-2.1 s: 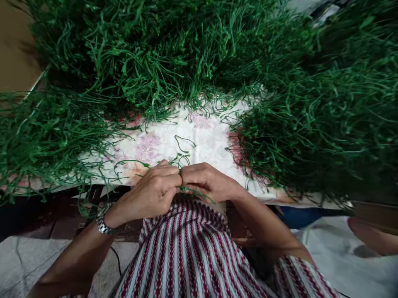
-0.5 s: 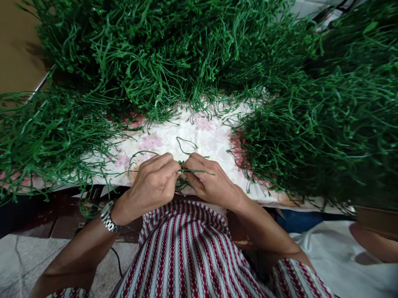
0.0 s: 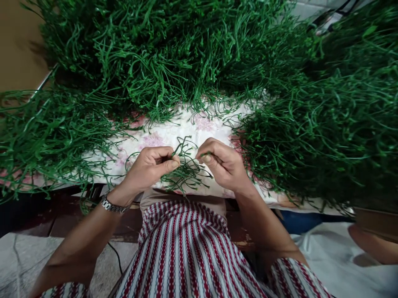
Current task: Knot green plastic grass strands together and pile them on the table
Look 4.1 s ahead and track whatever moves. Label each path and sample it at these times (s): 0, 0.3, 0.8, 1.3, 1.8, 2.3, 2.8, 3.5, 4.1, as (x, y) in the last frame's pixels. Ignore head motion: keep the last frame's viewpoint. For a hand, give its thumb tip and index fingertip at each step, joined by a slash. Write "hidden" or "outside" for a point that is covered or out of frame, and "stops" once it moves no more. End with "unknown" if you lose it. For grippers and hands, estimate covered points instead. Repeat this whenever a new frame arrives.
green plastic grass sprig: (178, 152) (176, 144) (179, 141) (186, 143) (187, 166) (192, 200) (190, 204) (193, 204) (178, 158)
left hand: (181, 161)/(178, 167) (184, 152)/(179, 153) (181, 146)/(179, 152) (186, 154)/(186, 153) (178, 166)/(177, 172) (175, 185)/(171, 197) (177, 190)/(172, 203) (177, 192)/(171, 205) (175, 168)/(169, 173)
right hand: (200, 158)/(196, 162) (175, 170)/(178, 158) (178, 160)/(181, 162) (189, 157)/(189, 157) (181, 172)/(187, 172) (186, 197)/(197, 195) (185, 203)/(194, 203) (187, 203)/(198, 205) (192, 158)/(190, 159)

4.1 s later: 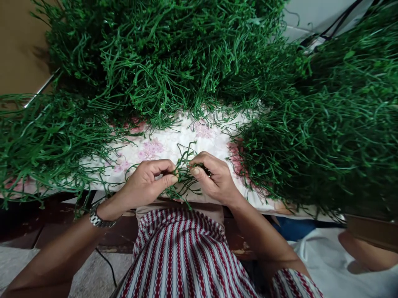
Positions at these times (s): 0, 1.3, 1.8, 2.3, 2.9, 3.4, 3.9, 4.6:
green plastic grass sprig: (180, 166) (189, 182) (177, 148) (176, 143) (182, 148) (166, 142) (159, 140) (195, 156)
left hand: (177, 176)/(171, 181) (174, 178)/(174, 189) (179, 159)/(171, 163) (183, 151)/(177, 155) (187, 157)/(178, 157) (181, 158)/(175, 159) (174, 144)/(166, 149) (155, 143)/(161, 137)
right hand: (194, 167)/(192, 167) (191, 181)/(191, 185) (193, 166)/(189, 165) (185, 162)/(183, 164) (197, 173)/(193, 177) (358, 138)/outside unknown

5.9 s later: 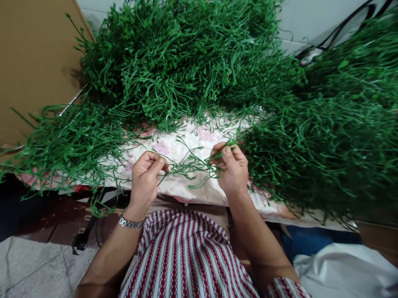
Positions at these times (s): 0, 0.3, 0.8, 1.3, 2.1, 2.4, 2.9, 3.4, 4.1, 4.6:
green plastic grass sprig: (228, 147) (224, 145) (212, 151) (231, 146) (217, 143) (212, 146) (200, 156) (206, 156) (144, 59) hidden
small bunch of thin green plastic strands: (189, 167) (186, 162) (179, 162) (178, 160) (184, 169) (178, 156) (175, 157) (179, 150) hidden hidden
left hand: (165, 158)/(159, 160) (155, 162)/(151, 156) (180, 168)/(177, 167) (171, 165)/(163, 168) (182, 191)/(191, 187) (186, 174)/(183, 160) (172, 160)/(178, 153) (175, 148)/(180, 133) (175, 155)/(179, 153) (175, 155)/(178, 155)
right hand: (225, 146)/(218, 149) (221, 146)/(215, 148) (209, 154)/(203, 157) (228, 151)/(222, 153) (214, 146)/(208, 153) (209, 149)/(201, 155) (199, 167)/(195, 160) (202, 169)/(198, 164) (135, 115)/(141, 115) (99, 138)/(110, 139)

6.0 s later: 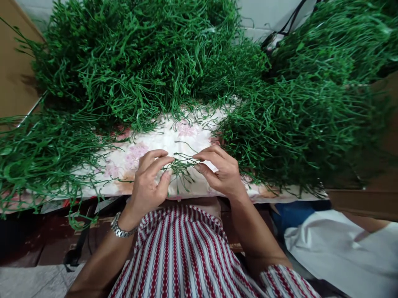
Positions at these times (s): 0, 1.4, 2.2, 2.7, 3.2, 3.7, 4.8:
small bunch of thin green plastic strands: (181, 167) (181, 176) (177, 205) (175, 216) (170, 186) (173, 185) (175, 199)
left hand: (169, 169)/(176, 160) (179, 174)/(184, 176) (165, 207)/(161, 221) (165, 203)/(161, 219) (168, 174)/(169, 176) (171, 180)/(173, 181) (170, 190)/(166, 205)
right hand: (197, 165)/(193, 158) (190, 174)/(183, 173) (194, 205)/(196, 213) (191, 212)/(198, 220) (170, 183)/(170, 173) (178, 179)/(178, 180) (182, 189)/(185, 192)

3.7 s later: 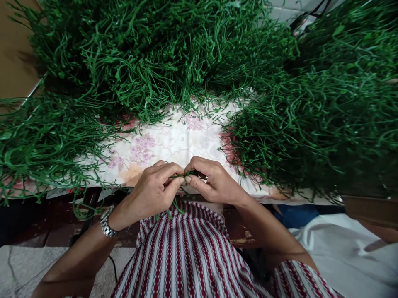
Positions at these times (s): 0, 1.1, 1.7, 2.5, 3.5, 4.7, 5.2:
small bunch of thin green plastic strands: (182, 182) (183, 198) (175, 215) (177, 185) (168, 193) (181, 175) (182, 181)
left hand: (180, 177)/(183, 178) (179, 188)/(174, 203) (174, 201)/(164, 219) (175, 169)/(175, 176) (161, 176)/(164, 183) (174, 174)/(180, 169) (169, 179)/(180, 178)
right hand: (188, 177)/(188, 177) (191, 187)/(194, 190) (184, 214)/(193, 209) (183, 182)/(184, 183) (196, 184)/(200, 188) (179, 181)/(185, 177) (176, 186)/(184, 182)

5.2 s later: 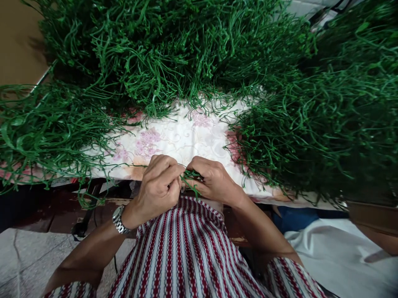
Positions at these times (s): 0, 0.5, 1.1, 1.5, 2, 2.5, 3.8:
small bunch of thin green plastic strands: (188, 177) (181, 178) (183, 176) (189, 180) (195, 211) (181, 180) (189, 166)
left hand: (175, 174)/(186, 174) (175, 174)/(179, 175) (175, 173)/(180, 172) (177, 176)/(179, 185) (177, 202)/(173, 217) (174, 171)/(177, 177) (181, 164)/(183, 162)
right hand: (182, 182)/(189, 178) (183, 178)/(183, 169) (186, 177)/(186, 173) (188, 182)/(195, 185) (204, 202)/(212, 210) (211, 174)/(211, 175) (185, 170)/(182, 160)

